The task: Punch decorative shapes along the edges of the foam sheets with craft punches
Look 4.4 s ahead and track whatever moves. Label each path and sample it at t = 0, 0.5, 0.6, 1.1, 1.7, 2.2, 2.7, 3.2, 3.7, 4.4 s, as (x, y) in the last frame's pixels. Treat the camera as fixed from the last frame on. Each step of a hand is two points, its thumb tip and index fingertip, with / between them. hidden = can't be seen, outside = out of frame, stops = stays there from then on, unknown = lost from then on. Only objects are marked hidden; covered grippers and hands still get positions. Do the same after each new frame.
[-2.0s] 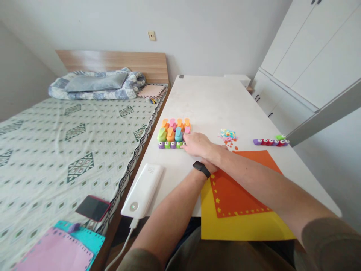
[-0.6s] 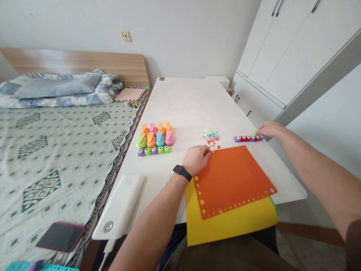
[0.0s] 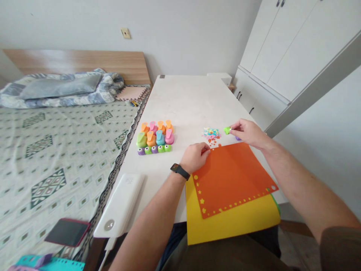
small green craft punch: (227, 130) (216, 140) (217, 140) (219, 142) (219, 146) stops
left hand: (209, 151)/(210, 152) (209, 151)/(210, 151) (209, 150)/(210, 151) (209, 150)/(211, 150) (209, 150)/(211, 151) (209, 150)/(211, 151) (209, 150)/(211, 152) (217, 152)/(212, 146) (222, 156)/(215, 148) (222, 156)/(214, 149)
right hand: (229, 132)/(232, 129) (217, 144)/(216, 138) (217, 145)/(214, 138) (218, 148)/(214, 141) (218, 152)/(213, 145) (217, 153)/(213, 146) (217, 154)/(213, 148) stops

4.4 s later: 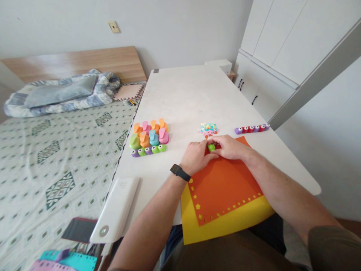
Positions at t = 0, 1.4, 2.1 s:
small green craft punch: (212, 148) (212, 140) (215, 133)
left hand: (218, 154)/(210, 147) (212, 155)/(208, 143) (210, 151)/(211, 145)
right hand: (213, 153)/(209, 148) (212, 145)/(209, 140) (217, 128)/(215, 135)

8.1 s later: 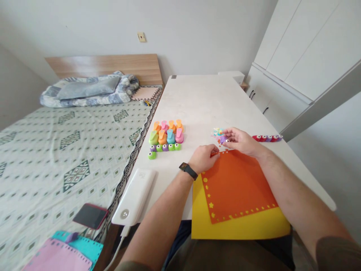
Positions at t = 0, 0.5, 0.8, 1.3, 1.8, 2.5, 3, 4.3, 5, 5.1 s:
small purple craft punch: (223, 139) (228, 143) (233, 144) (231, 148) (229, 148) (227, 150) (226, 150) stops
left hand: (219, 155)/(219, 154) (219, 154)/(221, 152) (219, 154)/(220, 152) (218, 153)/(219, 152) (215, 152)/(216, 151) (214, 153)/(215, 151) (217, 154)/(218, 155) (218, 153)/(218, 156) (228, 161)/(222, 150) (230, 161)/(223, 150)
right hand: (224, 145)/(223, 135) (228, 149)/(223, 140) (234, 152)/(227, 142) (232, 156)/(225, 146) (229, 153)/(223, 146) (227, 155)/(222, 148) (226, 156)/(221, 151) (226, 158)/(221, 153) stops

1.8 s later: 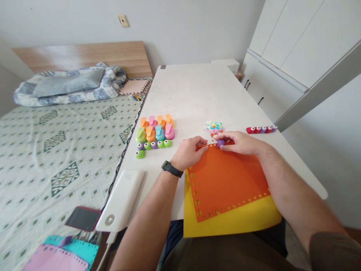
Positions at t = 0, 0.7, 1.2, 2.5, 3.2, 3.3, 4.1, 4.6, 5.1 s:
small purple craft punch: (221, 143) (219, 145) (218, 146) (217, 146) (216, 148) (217, 148) (216, 148) (219, 136) (220, 132)
left hand: (206, 148)/(208, 146) (205, 149)/(207, 147) (209, 150)/(210, 151) (210, 149)/(210, 152) (221, 157)/(214, 145) (222, 157)/(216, 145) (222, 156)/(215, 148) (213, 153)/(212, 145) (212, 152)/(212, 146)
right hand: (222, 148)/(215, 141) (219, 150)/(214, 143) (218, 152)/(213, 146) (218, 153)/(214, 148) (218, 153)/(214, 150) (218, 154)/(214, 150) (216, 154)/(213, 150) (218, 142)/(214, 136) (223, 127)/(219, 132)

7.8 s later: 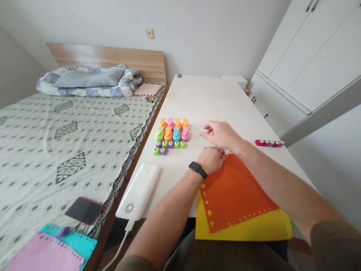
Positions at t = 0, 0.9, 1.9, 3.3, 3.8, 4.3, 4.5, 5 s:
small red craft punch: (259, 142) (251, 139) (233, 150) (231, 151) stops
orange foam sheet: (236, 190) (240, 187) (237, 182) (236, 182) stops
left hand: (225, 157)/(224, 156) (225, 158)/(224, 157) (224, 154)/(225, 155) (222, 153)/(224, 155) (224, 154)/(224, 155) (235, 161)/(228, 151) stops
right hand: (201, 134)/(204, 130) (252, 141)/(252, 138) (234, 156)/(229, 148) (232, 157)/(228, 153) stops

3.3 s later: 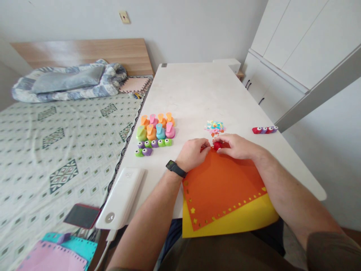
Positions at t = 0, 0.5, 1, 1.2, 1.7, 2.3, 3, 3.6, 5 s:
left hand: (208, 148)/(210, 150) (209, 149)/(210, 150) (222, 155)/(215, 145) (221, 155)/(215, 146) (222, 154)/(215, 147) (221, 154)/(215, 147) (220, 154)/(215, 145) (210, 149)/(213, 143) (210, 148)/(213, 144)
right hand: (218, 151)/(214, 148) (218, 152)/(216, 149) (218, 151)/(216, 149) (218, 151)/(216, 149) (217, 152)/(216, 149) (216, 151)/(217, 149) (216, 151)/(213, 147) (218, 147)/(212, 142) (216, 145)/(211, 141)

